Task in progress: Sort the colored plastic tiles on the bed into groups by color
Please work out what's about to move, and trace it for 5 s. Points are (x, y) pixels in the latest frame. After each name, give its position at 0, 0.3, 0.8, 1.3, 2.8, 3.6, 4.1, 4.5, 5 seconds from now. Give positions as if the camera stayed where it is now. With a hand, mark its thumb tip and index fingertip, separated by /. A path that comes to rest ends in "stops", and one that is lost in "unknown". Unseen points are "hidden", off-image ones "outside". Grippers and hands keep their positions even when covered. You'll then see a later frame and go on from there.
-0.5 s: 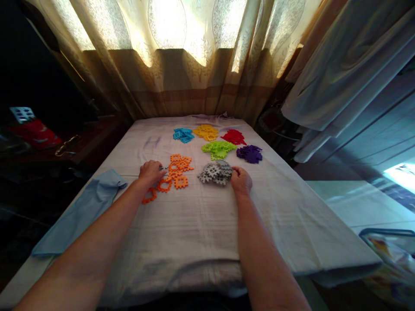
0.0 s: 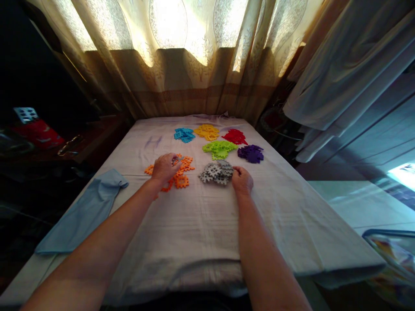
grey tile: (175, 161) (211, 165) hidden hidden hidden hidden hidden hidden hidden
pile of grey tiles: (217, 173) (217, 173) (217, 173) (224, 170) (233, 170) stops
orange triangle tile: hidden hidden hidden hidden hidden (181, 164) (184, 166) (188, 161) (191, 160)
left hand: (180, 164)/(177, 160) (216, 169)/(212, 164) (193, 178)/(192, 170) (169, 189)/(169, 180) (183, 182)/(180, 169) (160, 174)/(155, 167) (156, 171)/(157, 170) (153, 168)/(155, 167) (149, 167)/(151, 165)
right hand: (236, 172)/(232, 168) (236, 172)/(232, 168) (234, 169)/(233, 166) (198, 176)/(202, 172) (192, 167)/(195, 159) (183, 167)/(185, 163) (189, 162)/(189, 162) (190, 163)/(190, 161) (169, 173)/(169, 171)

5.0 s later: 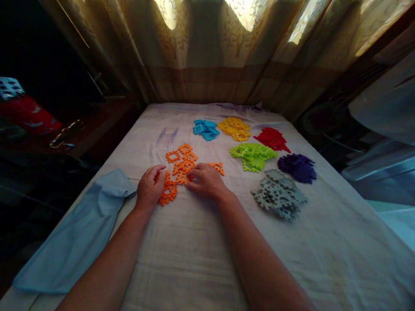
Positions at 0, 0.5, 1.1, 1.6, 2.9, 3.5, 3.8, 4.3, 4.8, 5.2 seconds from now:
orange square tile: (182, 176) (182, 175) (200, 169) (214, 165) (220, 167) hidden hidden hidden hidden hidden
orange square frame tile: hidden hidden (167, 191) (167, 191) (172, 186) (208, 167) (216, 166) stops
left hand: (163, 172)/(164, 168) (164, 174)/(166, 169) (164, 174)/(167, 169) (155, 167)/(161, 163) (165, 171)/(166, 165) (167, 173)/(171, 168) (161, 172)/(165, 165) stops
right hand: (188, 182)/(187, 178) (186, 184)/(187, 179) (202, 176)/(204, 173) (206, 169)/(208, 164) (177, 192)/(178, 191) (209, 172)/(208, 168) (214, 172)/(216, 168) (199, 170)/(195, 168) (176, 188)/(174, 184) (176, 191)/(175, 189)

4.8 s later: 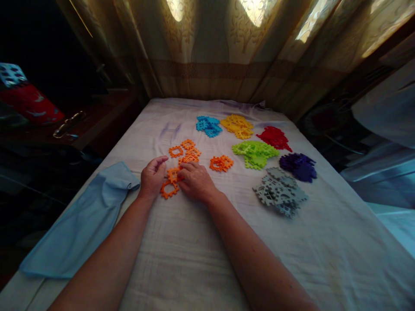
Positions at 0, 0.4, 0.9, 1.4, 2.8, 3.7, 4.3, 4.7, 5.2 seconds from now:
orange square tile: (173, 175) (173, 179) (177, 177) (219, 159) (222, 161) hidden hidden hidden hidden
orange square frame tile: (169, 189) (169, 189) (169, 189) (169, 189) (166, 191) (202, 168) (211, 168) (217, 164) (217, 164)
left hand: (165, 164)/(167, 158) (164, 164)/(167, 158) (165, 163)/(167, 159) (165, 164)/(168, 159) (163, 163)/(165, 158) (164, 163)/(167, 159) (165, 163)/(167, 159) (167, 165)/(169, 159) (188, 150)/(187, 142)
right hand: (179, 182)/(177, 179) (179, 185)/(178, 183) (181, 183)/(183, 181) (217, 161)/(220, 159) (166, 199)/(169, 186) (198, 173)/(200, 162) (211, 167)/(208, 161) (194, 174)/(191, 172) (194, 175)/(192, 176)

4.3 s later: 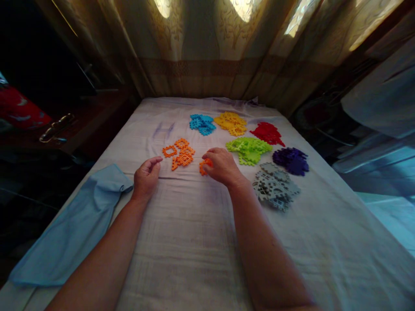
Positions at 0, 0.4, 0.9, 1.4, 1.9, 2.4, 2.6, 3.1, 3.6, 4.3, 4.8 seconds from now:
orange open tile: hidden hidden hidden hidden (185, 199) (186, 204) (186, 205) (225, 172) (224, 170) (222, 171) hidden
orange toothed tile: hidden hidden hidden hidden (187, 186) (187, 189) (187, 189) (187, 189) (187, 189) (185, 190) (216, 173)
orange square tile: (182, 143) (182, 143) (182, 144) (182, 148) (181, 172) stops
left hand: (158, 164)/(161, 159) (160, 165)/(162, 159) (181, 149)/(181, 141) (186, 163)/(186, 154) (178, 183)/(183, 176) (175, 192)/(180, 181) (175, 193)/(179, 182) (177, 194)/(181, 184) (174, 193)/(180, 183) (169, 189)/(173, 180) (170, 190)/(174, 183)
right hand: (205, 165)/(202, 160) (188, 173)/(185, 171) (187, 174)/(186, 175) (191, 173)/(189, 177) (195, 187)/(193, 184) (184, 213)/(191, 199) (188, 209)/(190, 199) (229, 174)/(227, 165) (230, 174)/(228, 162) (189, 198)/(190, 187) (213, 180)/(216, 173)

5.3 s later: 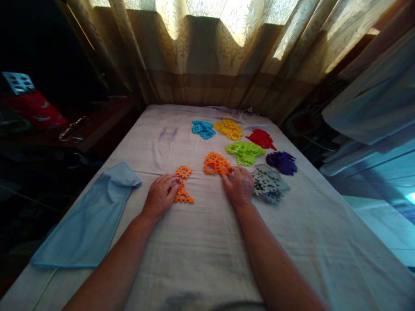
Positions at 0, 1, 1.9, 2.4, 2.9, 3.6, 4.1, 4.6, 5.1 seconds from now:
orange triangle tile: (184, 197) (194, 186) (213, 171) hidden hidden hidden hidden hidden hidden
orange square frame tile: (179, 186) (177, 187) (180, 188) (189, 186) (223, 167) (221, 166) hidden hidden hidden
orange square tile: (184, 172) (184, 172) (184, 172) (184, 172) (184, 172) (184, 172) (182, 172) (212, 162) (215, 161)
left hand: (176, 185)/(179, 180) (171, 187)/(172, 181) (179, 194)/(177, 180) (184, 192)/(184, 176) (179, 188)/(180, 176) (175, 186)/(178, 178) (173, 184)/(176, 177) stops
right hand: (225, 174)/(228, 170) (198, 191)/(201, 188) (212, 178)/(210, 177) (196, 188)/(195, 187) (227, 167)/(228, 163) (192, 181)/(191, 173) (184, 177)/(185, 169) (210, 167)/(216, 157) (264, 167)/(263, 161)

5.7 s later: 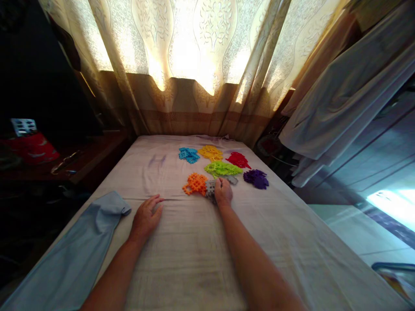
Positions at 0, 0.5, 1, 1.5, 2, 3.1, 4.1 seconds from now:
pile of grey tiles: (215, 189) (199, 190) stops
pile of purple tiles: (256, 179) (255, 179) (237, 174) (207, 176) stops
pile of red tiles: (238, 160) (238, 160) (238, 160) (234, 159) (224, 160) (219, 172) (188, 163)
left hand: (160, 206)/(163, 201) (160, 205)/(161, 199) (161, 198)/(158, 191) (159, 190)/(157, 186) (159, 191)/(158, 188) (160, 190)/(159, 188) (163, 192)/(161, 187)
right hand: (217, 180)/(215, 179) (247, 168)/(245, 165) (236, 166)/(235, 165) (230, 153)/(229, 153) (223, 158)/(221, 158) (232, 157)/(235, 158) (189, 163)/(187, 163)

